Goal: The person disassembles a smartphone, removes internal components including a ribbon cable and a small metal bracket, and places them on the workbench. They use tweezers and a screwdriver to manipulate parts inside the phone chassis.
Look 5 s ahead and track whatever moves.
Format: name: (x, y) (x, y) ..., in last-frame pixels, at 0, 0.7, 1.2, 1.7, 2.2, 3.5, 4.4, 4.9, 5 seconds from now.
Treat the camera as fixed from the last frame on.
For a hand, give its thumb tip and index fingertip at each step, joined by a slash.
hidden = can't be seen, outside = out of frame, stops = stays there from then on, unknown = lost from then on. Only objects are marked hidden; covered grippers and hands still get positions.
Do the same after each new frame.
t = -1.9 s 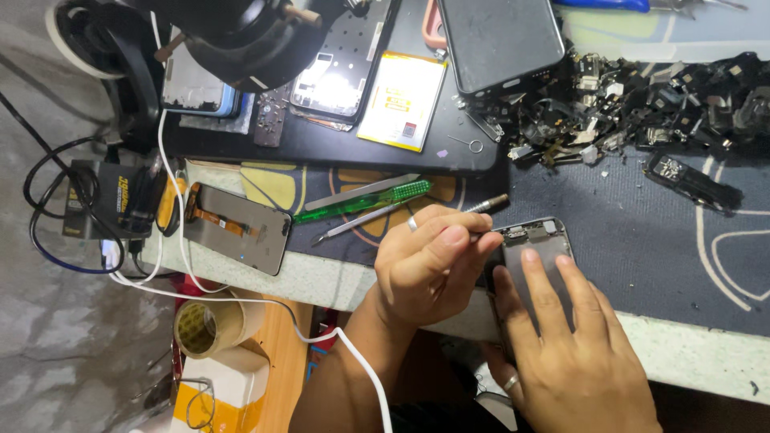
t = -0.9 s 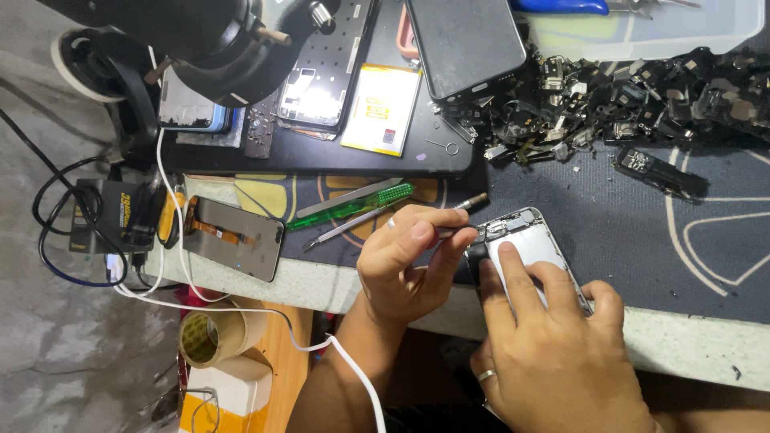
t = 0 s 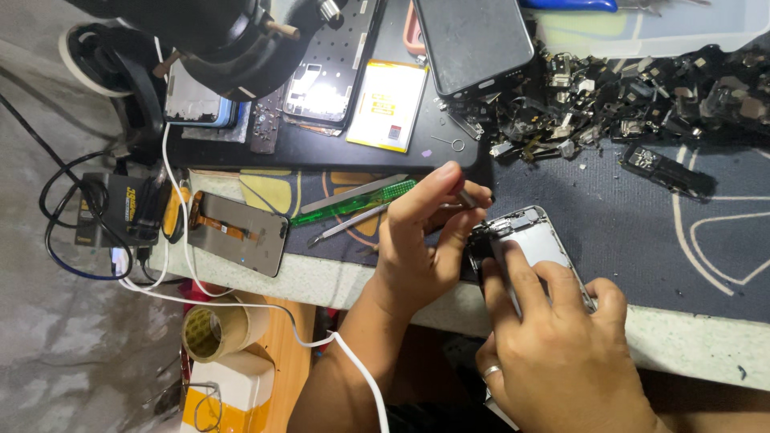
red-capped precision screwdriver: (466, 200) (464, 224) (491, 277) (421, 224) (403, 247) (459, 284) (441, 273) (477, 227) (478, 230)
left hand: (472, 213)/(447, 174) (483, 231)/(438, 203) (498, 283)/(502, 284) (459, 233)/(382, 215) (433, 250)/(382, 230) (471, 275)/(442, 303) (459, 265)/(418, 278) (489, 233)/(462, 210) (495, 230)/(476, 206)
right hand: (493, 342)/(496, 270) (494, 339)/(497, 273) (493, 339)/(496, 280) (498, 337)/(497, 267) (496, 332)/(486, 266) (497, 334)/(490, 273) (494, 348)/(483, 271) (500, 351)/(485, 281) (496, 352)/(482, 279)

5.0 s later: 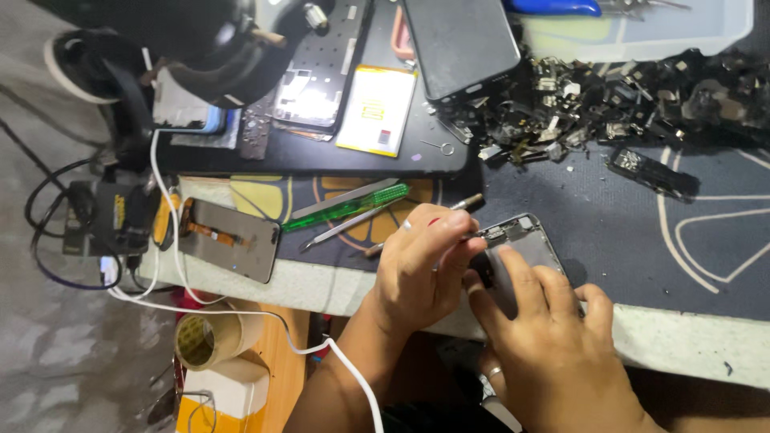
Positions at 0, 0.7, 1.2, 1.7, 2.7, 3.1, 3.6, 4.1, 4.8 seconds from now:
open silver phone chassis: (527, 265) (527, 262) (532, 262) (538, 259) (536, 254) (531, 271) (530, 263) (526, 305) (526, 305)
red-capped precision screwdriver: (464, 233) (487, 231) (499, 216) (537, 241) (554, 310) (577, 360) outside (439, 213) (390, 214)
left hand: (483, 233)/(461, 210) (483, 229)/(477, 205) (488, 222)/(471, 201) (508, 247)/(510, 233) (531, 292)/(546, 322) (510, 315)/(491, 283) (492, 329)/(515, 289) (430, 252)/(446, 220) (402, 379)/(415, 367)
right hand: (489, 354)/(473, 281) (495, 341)/(479, 282) (489, 355)/(478, 270) (488, 354)/(488, 272) (492, 345)/(506, 299) (494, 349)/(482, 268) (510, 327)/(489, 249) (510, 270)/(552, 283) (447, 232)/(451, 217)

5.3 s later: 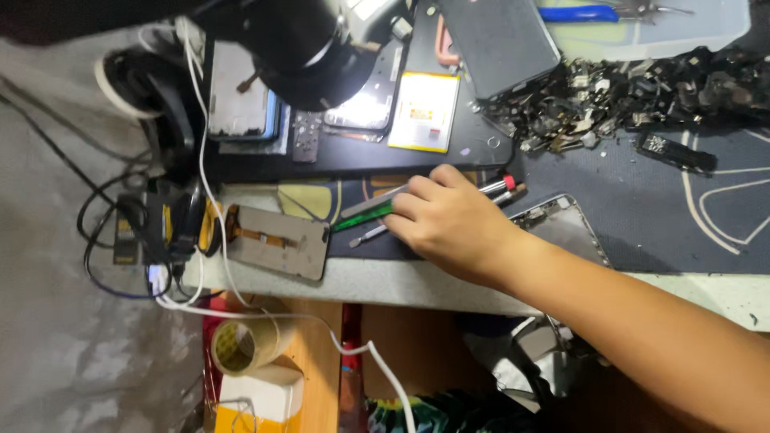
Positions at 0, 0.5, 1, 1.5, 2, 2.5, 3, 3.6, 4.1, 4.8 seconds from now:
open silver phone chassis: (565, 241) (565, 241) (565, 241) (565, 241) (565, 241) (565, 241) (565, 241) (565, 241) (565, 241) (546, 263)
red-capped precision screwdriver: (491, 188) (491, 188) (508, 180) (555, 170) (554, 168) (420, 226) (392, 222) (420, 216) stops
silver double-ended pry tool: (375, 232) (367, 230) (611, 134) (626, 148) (631, 143) (722, 92) (696, 103) (579, 175) (558, 242) (564, 240)
left hand: (452, 376)/(466, 368) (464, 349)/(475, 345) (471, 246)/(473, 235) (543, 189)/(535, 160) (544, 169)/(548, 159) (442, 211)/(443, 199) (453, 215)/(454, 195) (531, 248)/(518, 207) (568, 276)/(576, 255) (568, 294)/(578, 268)
right hand: (415, 233)/(410, 230) (403, 223)/(393, 219) (607, 130)/(657, 122) (622, 147)/(665, 136) (612, 146)/(660, 129) (766, 117)/(763, 118) (742, 106)/(727, 111) (625, 159)/(633, 147) (599, 224)/(582, 186) (580, 242)/(570, 207)

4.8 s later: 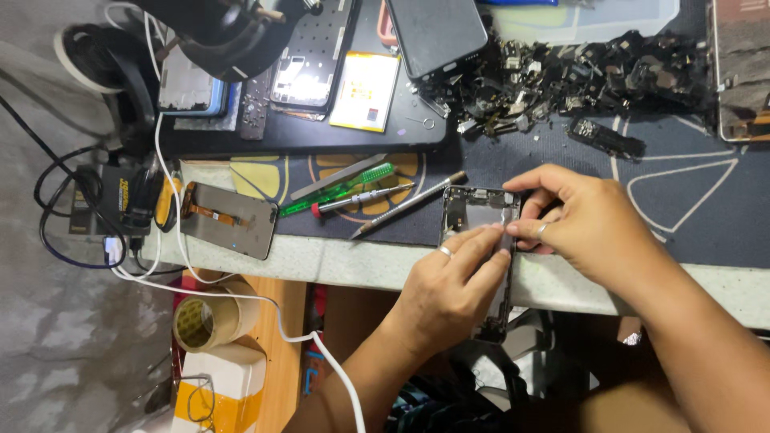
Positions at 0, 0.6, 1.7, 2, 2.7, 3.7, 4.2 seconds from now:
open silver phone chassis: (480, 247) (483, 259) (479, 247) (480, 246) (477, 245) (479, 257) (490, 268)
silver double-ended pry tool: (502, 225) (504, 223) (502, 224) (496, 222) (488, 221) (492, 201) (496, 237)
left hand: (494, 274)/(501, 248) (496, 262)/(498, 247) (498, 272)/(492, 268) (496, 267)/(483, 269) (497, 277)/(486, 266) (491, 240)/(482, 242) (480, 279)/(486, 265)
right hand: (514, 227)/(509, 193) (513, 227)/(507, 198) (512, 228)/(506, 197) (512, 227)/(506, 196) (510, 226)/(506, 199) (512, 226)/(508, 197) (521, 202)/(519, 179)

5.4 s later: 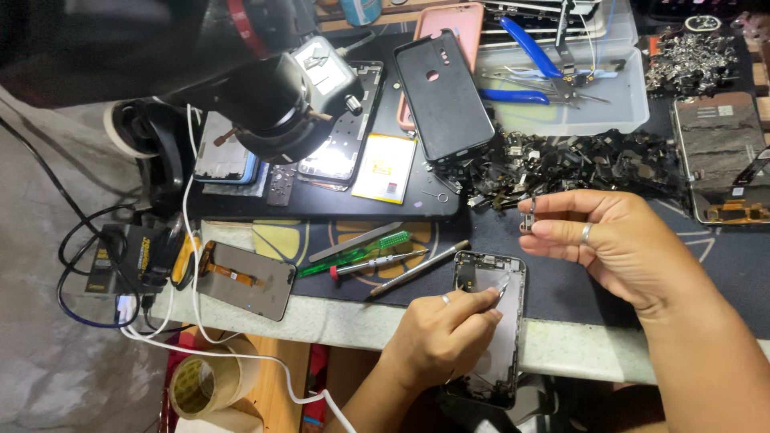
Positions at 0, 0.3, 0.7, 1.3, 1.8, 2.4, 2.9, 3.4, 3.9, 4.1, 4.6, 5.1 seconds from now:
open silver phone chassis: (496, 327) (496, 327) (496, 327) (496, 327) (496, 327) (496, 327) (496, 327) (481, 329) (480, 330) stops
silver double-ended pry tool: (499, 292) (501, 292) (502, 294) (462, 321) (455, 315) (459, 314) (437, 320) (465, 306) (477, 290) (477, 290) (477, 288) (458, 309)
small metal bracket: (528, 219) (542, 212) (538, 212) (485, 254) (438, 217) (428, 210) (435, 210) stops
left hand: (491, 322)/(492, 318) (490, 324)/(493, 316) (492, 328)/(493, 320) (472, 324)/(466, 324) (467, 315)/(458, 314) (468, 319)/(462, 316) (458, 297)/(446, 297) (485, 302)/(473, 300) (484, 303)/(476, 297) (479, 304)/(475, 298) (485, 299)/(477, 297) (482, 288)/(471, 289)
right hand: (544, 222)/(530, 207) (556, 218)/(544, 206) (543, 226)/(548, 196) (497, 265)/(490, 240) (460, 228)/(461, 214) (448, 219)/(447, 208) (516, 224)/(514, 204) (511, 277)/(508, 254) (503, 273)/(504, 257) (506, 273)/(505, 257) (504, 279)/(497, 255) (500, 278)/(497, 255)

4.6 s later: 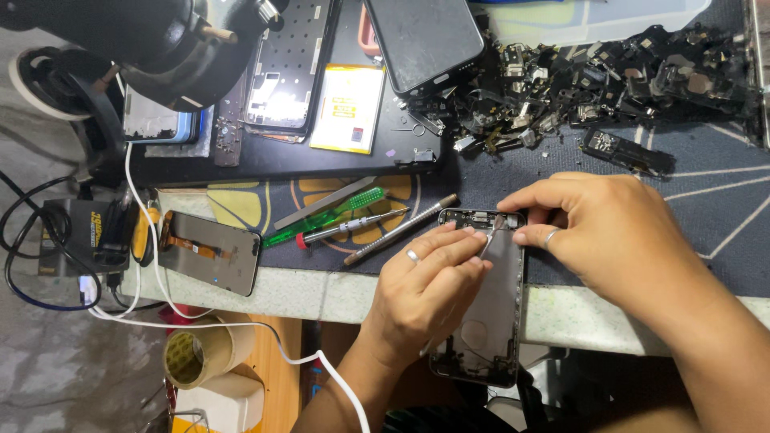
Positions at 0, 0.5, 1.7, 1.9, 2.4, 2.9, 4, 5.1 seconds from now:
silver double-ended pry tool: (479, 253) (454, 279) (467, 296) (470, 290) (498, 249) (496, 250) (507, 247) (502, 245)
left hand: (489, 265)/(478, 264) (486, 252)/(470, 256) (494, 266)/(479, 275) (494, 264)/(481, 271) (497, 286)/(483, 301) (498, 271)/(481, 282) (507, 287)/(495, 292) (504, 278)/(490, 294)

